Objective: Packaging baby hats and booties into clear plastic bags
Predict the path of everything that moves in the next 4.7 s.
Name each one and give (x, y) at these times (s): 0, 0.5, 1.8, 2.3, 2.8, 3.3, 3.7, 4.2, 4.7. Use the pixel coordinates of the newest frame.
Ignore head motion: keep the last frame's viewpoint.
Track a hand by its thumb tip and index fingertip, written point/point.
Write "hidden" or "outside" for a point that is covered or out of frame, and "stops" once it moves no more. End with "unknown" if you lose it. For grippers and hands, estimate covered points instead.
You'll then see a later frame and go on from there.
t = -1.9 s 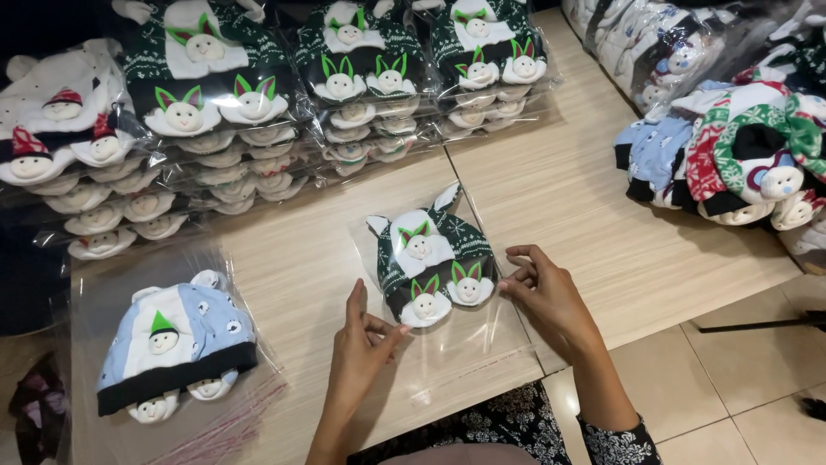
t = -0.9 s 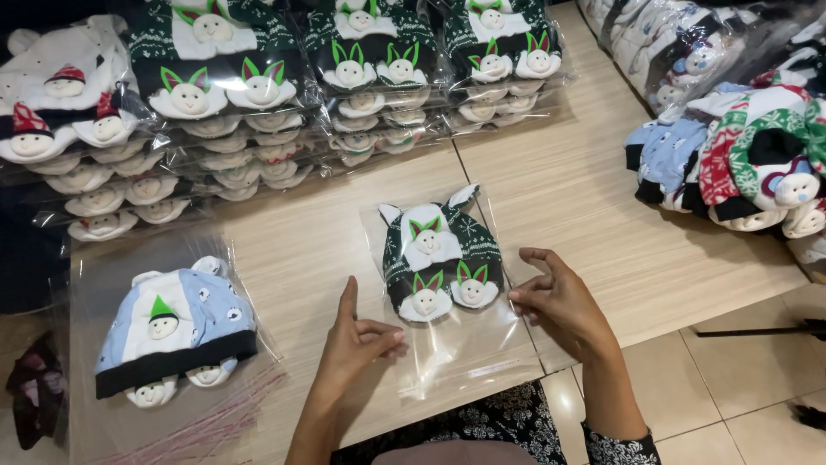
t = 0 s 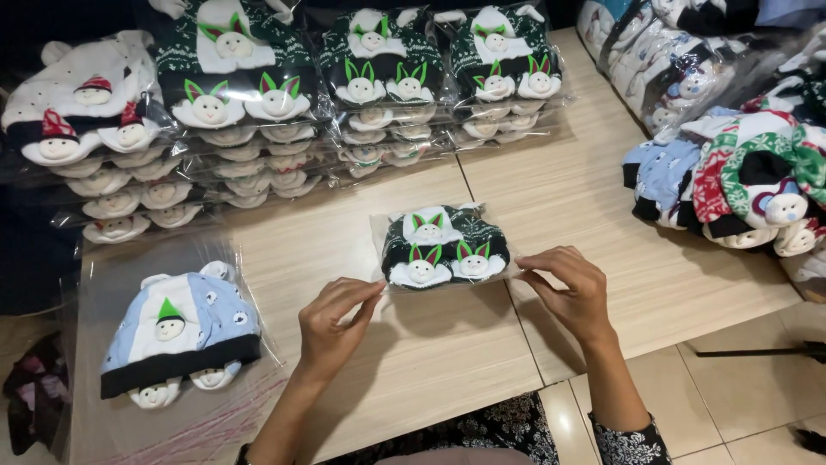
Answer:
green hat and booties set in clear bag: (443, 248) (439, 252) (429, 255) (428, 255) (435, 257) (439, 255) (433, 232) (382, 39) (365, 40)
left hand: (376, 294)/(383, 284) (381, 297)/(388, 304) (438, 289)/(408, 232) (437, 289)/(409, 233) (399, 257)/(369, 249) (416, 279)/(397, 263) (407, 251)/(369, 212) (342, 64)/(310, 17) (331, 62)/(314, 30)
right hand: (519, 271)/(516, 260) (520, 279)/(511, 285) (442, 276)/(445, 229) (442, 277)/(446, 230) (493, 235)/(504, 244) (480, 247)/(491, 252) (492, 233)/(509, 209) (450, 43)/(467, 27) (424, 55)/(433, 44)

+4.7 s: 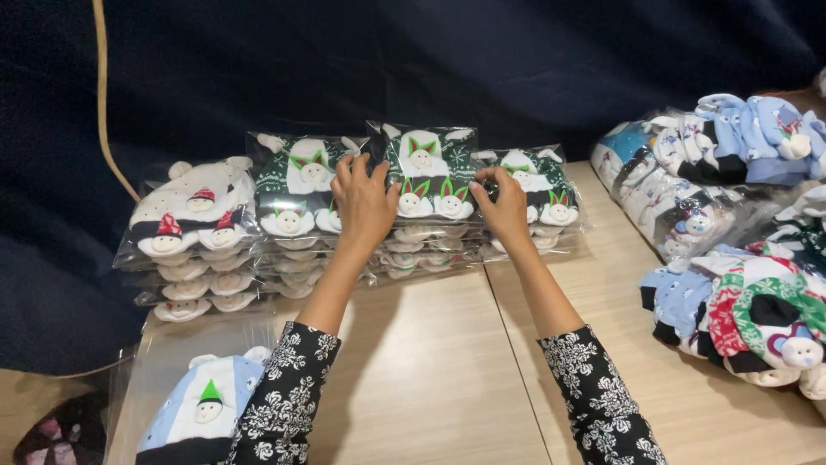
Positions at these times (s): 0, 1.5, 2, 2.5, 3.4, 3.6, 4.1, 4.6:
red, green and white patterned baby hat: (746, 306) (746, 306) (746, 306) (746, 306) (816, 286) (798, 280) (514, 360) (487, 378)
green and red bootie with bear face: (782, 325) (782, 325) (782, 325) (782, 325) hidden hidden (514, 365) (472, 393)
green and red bootie with bear face: hidden hidden hidden hidden hidden hidden (546, 349) (508, 358)
left hand: (397, 188)/(388, 165) (460, 334)/(458, 314) (469, 389)/(467, 362) (467, 398)/(466, 374) (750, 279)/(769, 301) (728, 236)/(787, 263) (477, 289)/(525, 310) (450, 370)/(429, 331)
right hand: (471, 186)/(478, 178) (488, 291)/(485, 282) (695, 359)/(709, 343) (740, 370)/(756, 307) outside outside (552, 411)/(526, 376) (466, 455)/(477, 387)

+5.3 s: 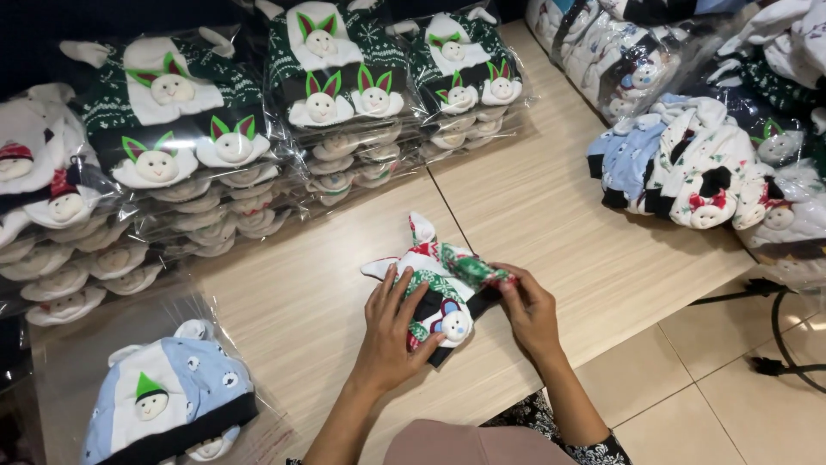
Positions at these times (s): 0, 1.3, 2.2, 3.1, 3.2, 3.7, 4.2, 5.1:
red, green and white patterned baby hat: (432, 287) (447, 282) (441, 290) (445, 283) (447, 281) (457, 284) (449, 284) (440, 285)
green and red bootie with bear face: (438, 311) (439, 310) (504, 285) (456, 321) (453, 323) (455, 333) (457, 342) hidden
green and red bootie with bear face: (474, 269) (520, 249) (520, 249) (520, 249) (520, 249) (520, 249) (520, 249) (509, 249)
left hand: (445, 331)/(426, 282) (426, 312)/(402, 270) (438, 329)/(440, 321) (431, 331)/(441, 293) (434, 325)/(442, 300) (464, 343)/(470, 325) (446, 334)/(457, 311) (460, 327)/(459, 323)
right hand: (500, 284)/(495, 265) (451, 348)/(446, 318) (514, 307)/(527, 291) (459, 354)/(452, 326) (461, 355)/(445, 335) (445, 359)/(452, 351) (464, 351)/(464, 328) (521, 287)/(518, 272)

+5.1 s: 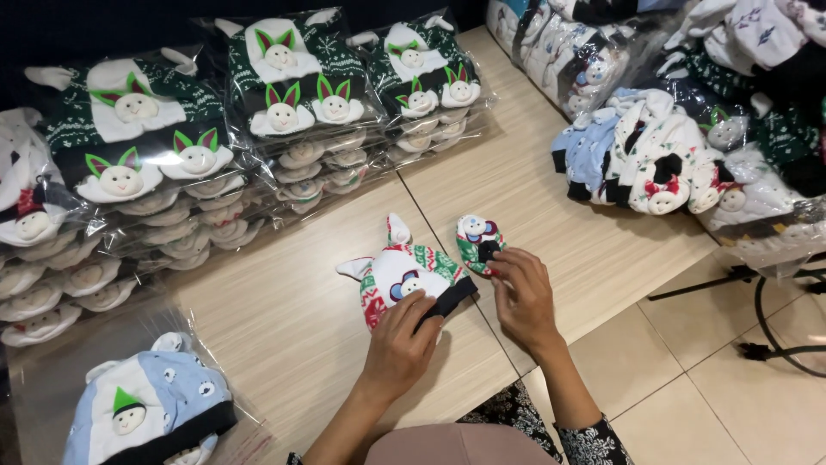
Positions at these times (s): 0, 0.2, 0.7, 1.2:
green and red bootie with bear face: (480, 244) (480, 245) (482, 252) (506, 275)
left hand: (438, 325)/(436, 320) (444, 314)/(450, 293) (442, 309)/(443, 287) (440, 304)/(443, 290)
right hand: (495, 280)/(490, 265) (507, 263)/(483, 240) (495, 258)/(482, 238) (518, 315)/(529, 265)

